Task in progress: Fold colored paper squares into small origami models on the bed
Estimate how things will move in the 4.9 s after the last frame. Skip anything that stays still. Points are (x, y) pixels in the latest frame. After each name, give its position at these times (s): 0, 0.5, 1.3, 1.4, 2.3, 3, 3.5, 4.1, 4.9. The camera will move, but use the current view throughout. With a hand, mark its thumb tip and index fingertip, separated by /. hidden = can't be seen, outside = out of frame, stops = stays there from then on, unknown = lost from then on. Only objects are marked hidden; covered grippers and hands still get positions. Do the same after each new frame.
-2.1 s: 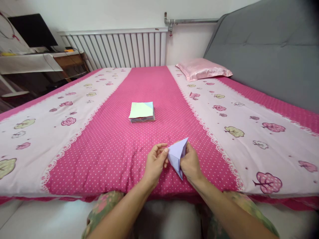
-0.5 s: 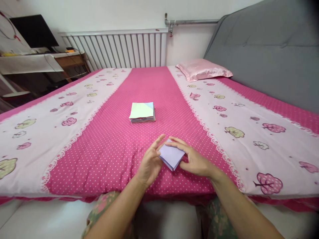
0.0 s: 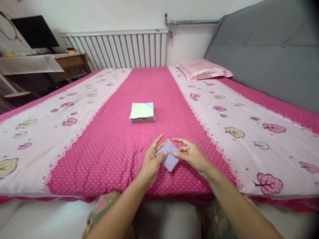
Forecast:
purple origami paper: (169, 155) (172, 158) (174, 160) (174, 160) (172, 158) stops
left hand: (169, 151)/(163, 135) (165, 157)/(170, 148) (178, 168)/(171, 151) (179, 168)/(170, 151) (171, 170)/(165, 162) (167, 163)/(167, 156) (164, 157)/(164, 159) (162, 156)/(161, 155) (167, 157)/(164, 155)
right hand: (174, 154)/(172, 139) (176, 155)/(174, 146) (175, 162)/(166, 146) (176, 163)/(168, 146) (182, 162)/(174, 152) (182, 160)/(176, 154) (181, 159)/(176, 156) (179, 155)/(178, 151) (174, 156)/(175, 154)

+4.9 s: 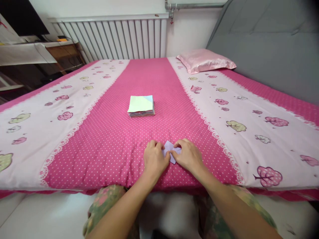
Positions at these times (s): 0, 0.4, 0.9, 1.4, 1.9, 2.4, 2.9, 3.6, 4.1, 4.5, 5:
purple origami paper: (170, 151) (171, 151) (171, 152) (171, 152) (167, 147) (167, 142) (169, 149) stops
left hand: (167, 151)/(164, 149) (164, 151)/(164, 149) (156, 153)/(163, 149) (157, 156)/(166, 145) (161, 154)/(167, 145) (167, 145)/(166, 145) (164, 153)/(164, 148) (161, 150)/(162, 144) (159, 151)/(161, 146) (159, 153)/(166, 150) (166, 156)/(166, 153)
right hand: (173, 150)/(175, 148) (177, 150)/(176, 148) (184, 150)/(176, 147) (183, 151)/(174, 145) (178, 145)/(174, 145) (176, 141)/(174, 138) (175, 151)/(171, 139) (175, 150)/(173, 142) (176, 151)/(174, 143) (179, 152)/(170, 149) (173, 157)/(169, 152)

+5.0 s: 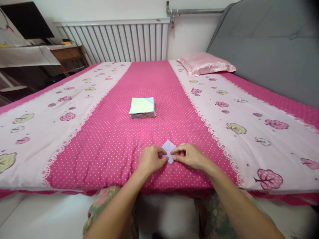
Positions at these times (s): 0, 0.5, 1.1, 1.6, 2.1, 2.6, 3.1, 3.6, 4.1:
purple origami paper: (169, 151) (169, 151) (169, 151) (169, 150) (167, 143) (166, 144) (166, 144) (165, 143) (163, 145)
left hand: (167, 157)/(166, 154) (165, 159)/(164, 153) (158, 151)/(158, 149) (169, 155)/(165, 148) (171, 148)/(169, 150) (169, 148)/(167, 150) (170, 148)/(169, 148) (171, 147)/(168, 145) (171, 147)/(168, 148)
right hand: (173, 158)/(170, 154) (175, 157)/(174, 152) (178, 152)/(181, 147) (175, 152)/(174, 145) (174, 145)/(176, 138) (174, 145)/(171, 138) (172, 149)/(168, 140) (172, 147)/(168, 148) (172, 148)/(170, 149)

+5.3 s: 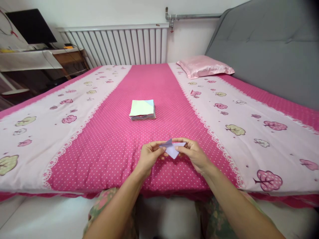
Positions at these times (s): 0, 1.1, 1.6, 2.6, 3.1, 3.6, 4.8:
right hand: (175, 147)/(172, 141) (172, 150)/(173, 149) (172, 150)/(172, 147) (173, 147)/(177, 145) (174, 146)/(173, 145) (171, 149)/(170, 145) (169, 152)/(171, 147)

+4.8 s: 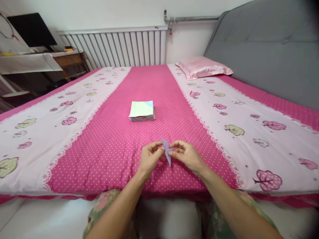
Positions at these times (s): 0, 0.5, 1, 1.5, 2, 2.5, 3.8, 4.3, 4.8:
purple origami paper: (167, 151) (166, 151) (164, 153) (168, 150) (169, 148) (170, 155) (173, 155) (172, 159) (173, 158)
left hand: (167, 147)/(168, 144) (172, 151)/(172, 146) (164, 154)/(170, 146) (170, 149)/(167, 137) (166, 148)/(166, 138) (174, 153)/(169, 141) (179, 162)/(177, 164) (167, 162)/(171, 157) (168, 162)/(171, 159)
right hand: (169, 153)/(170, 148) (169, 151)/(172, 150) (165, 160)/(167, 149) (173, 150)/(166, 145) (177, 152)/(168, 146) (169, 150)/(172, 143) (172, 146)/(173, 149) (169, 152)/(170, 151) (179, 165)/(174, 158)

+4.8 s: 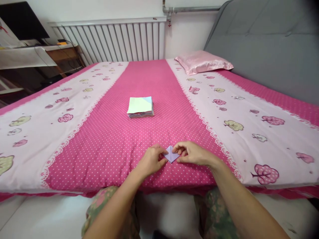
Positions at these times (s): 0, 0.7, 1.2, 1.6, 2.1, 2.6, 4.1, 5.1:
purple origami paper: (171, 154) (171, 154) (171, 154) (171, 154) (171, 154) (171, 154) (169, 150) (168, 147)
left hand: (166, 158)/(170, 155) (165, 151)/(166, 152) (166, 152)/(167, 153) (165, 153)/(167, 152) (160, 155)/(167, 152) (159, 155)/(167, 152) (166, 150)/(168, 148) (169, 148)/(169, 148)
right hand: (178, 161)/(173, 154) (177, 154)/(174, 153) (172, 152)/(175, 150) (175, 153)/(175, 151) (180, 153)/(175, 151) (182, 154)/(171, 150) (173, 146)/(171, 146) (171, 148)/(168, 147)

